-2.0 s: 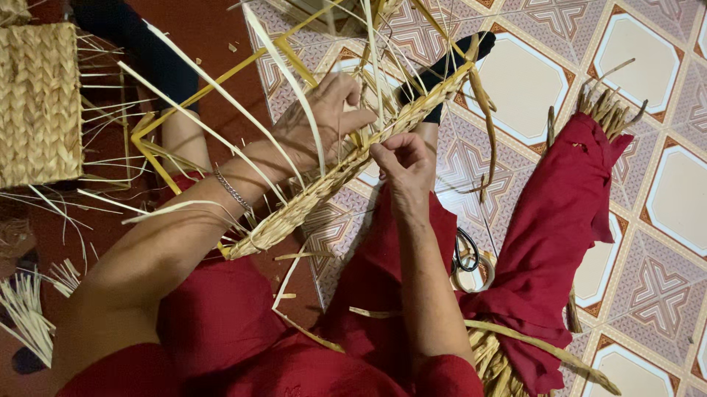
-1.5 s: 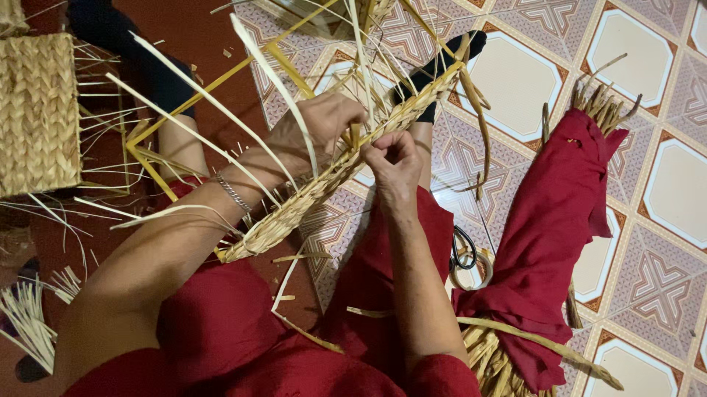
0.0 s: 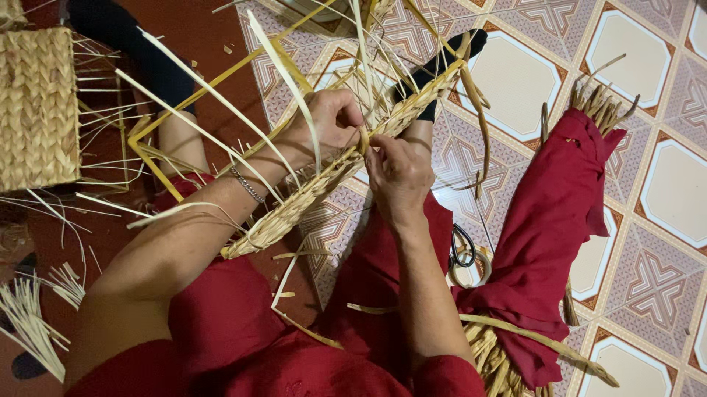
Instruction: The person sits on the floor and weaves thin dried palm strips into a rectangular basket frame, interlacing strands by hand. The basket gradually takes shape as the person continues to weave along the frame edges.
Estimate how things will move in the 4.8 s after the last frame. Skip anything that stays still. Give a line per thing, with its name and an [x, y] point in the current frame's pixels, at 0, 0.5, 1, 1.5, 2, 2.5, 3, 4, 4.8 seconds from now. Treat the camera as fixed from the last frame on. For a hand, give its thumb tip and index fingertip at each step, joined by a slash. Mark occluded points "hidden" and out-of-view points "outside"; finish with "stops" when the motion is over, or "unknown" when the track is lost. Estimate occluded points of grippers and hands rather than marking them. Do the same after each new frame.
left hand: [365, 135]/[353, 127] [372, 134]/[367, 124] [361, 143]/[367, 126] [365, 158]/[367, 147] [358, 166]/[357, 151] [374, 154]/[363, 140] [362, 130]/[352, 107] [355, 125]/[362, 126] [358, 130]/[353, 138]
right hand: [368, 148]/[374, 142] [370, 146]/[375, 142] [381, 151]/[382, 155] [409, 157]/[399, 155] [390, 167]/[392, 176] [394, 128]/[388, 139] [378, 146]/[385, 141] [368, 147]/[384, 147] [369, 149]/[381, 146]

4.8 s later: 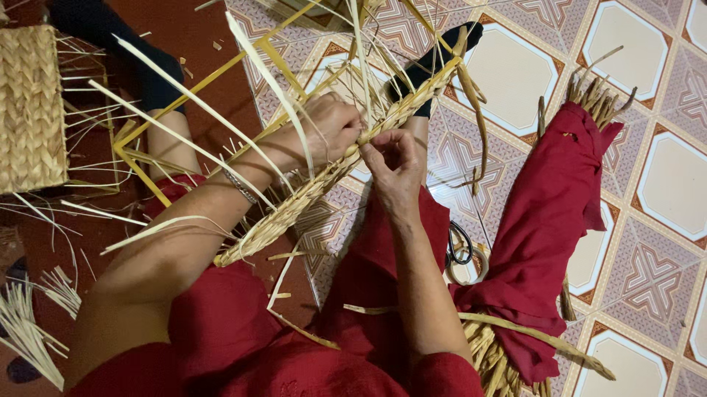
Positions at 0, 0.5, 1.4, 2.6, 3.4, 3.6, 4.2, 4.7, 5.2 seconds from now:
left hand: [354, 127]/[349, 136] [359, 129]/[360, 131] [362, 140]/[355, 140] [354, 132]/[345, 123] [369, 133]/[368, 124] [367, 130]/[372, 104] [368, 114]/[362, 109] [371, 113]/[368, 111] [279, 92]/[282, 68]
right hand: [365, 147]/[377, 143] [364, 148]/[372, 141] [378, 146]/[381, 144] [377, 131]/[387, 131] [377, 133]/[388, 132] [376, 133]/[384, 131] [372, 135]/[379, 136] [377, 144]/[383, 148] [423, 165]/[420, 168]

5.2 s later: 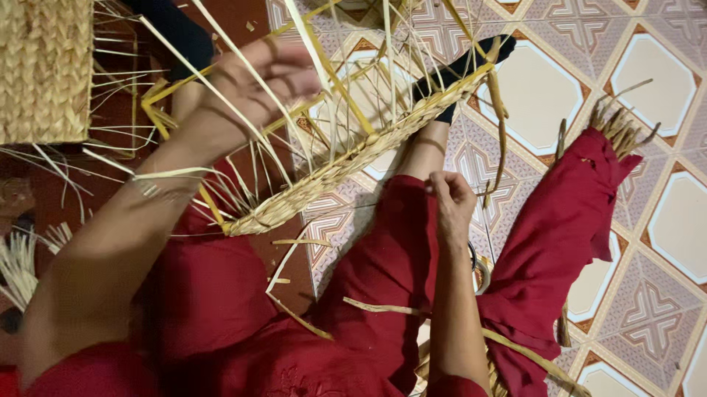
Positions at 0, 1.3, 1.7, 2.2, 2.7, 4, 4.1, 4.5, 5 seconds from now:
partly woven basket with yellow frame: [329, 116] [306, 149] [297, 151] [279, 111] stops
long dried palm strip: [486, 333] [486, 333] [436, 314] [430, 315] [435, 318] [416, 275] [421, 273] stops
left hand: [306, 77]/[312, 54] [160, 184]/[167, 177] [146, 172]/[143, 154] [305, 255]/[336, 268] [296, 223]/[310, 221] [317, 222]/[315, 221] [319, 220]/[314, 216] [312, 163]/[314, 155] [321, 141]/[322, 142]
right hand: [435, 172]/[432, 174] [321, 264]/[320, 254] [285, 293]/[296, 279] [348, 324]/[342, 319] [451, 330]/[442, 319] [318, 239]/[327, 224] [320, 229]/[326, 222] [340, 185]/[344, 173] [340, 182]/[335, 159]

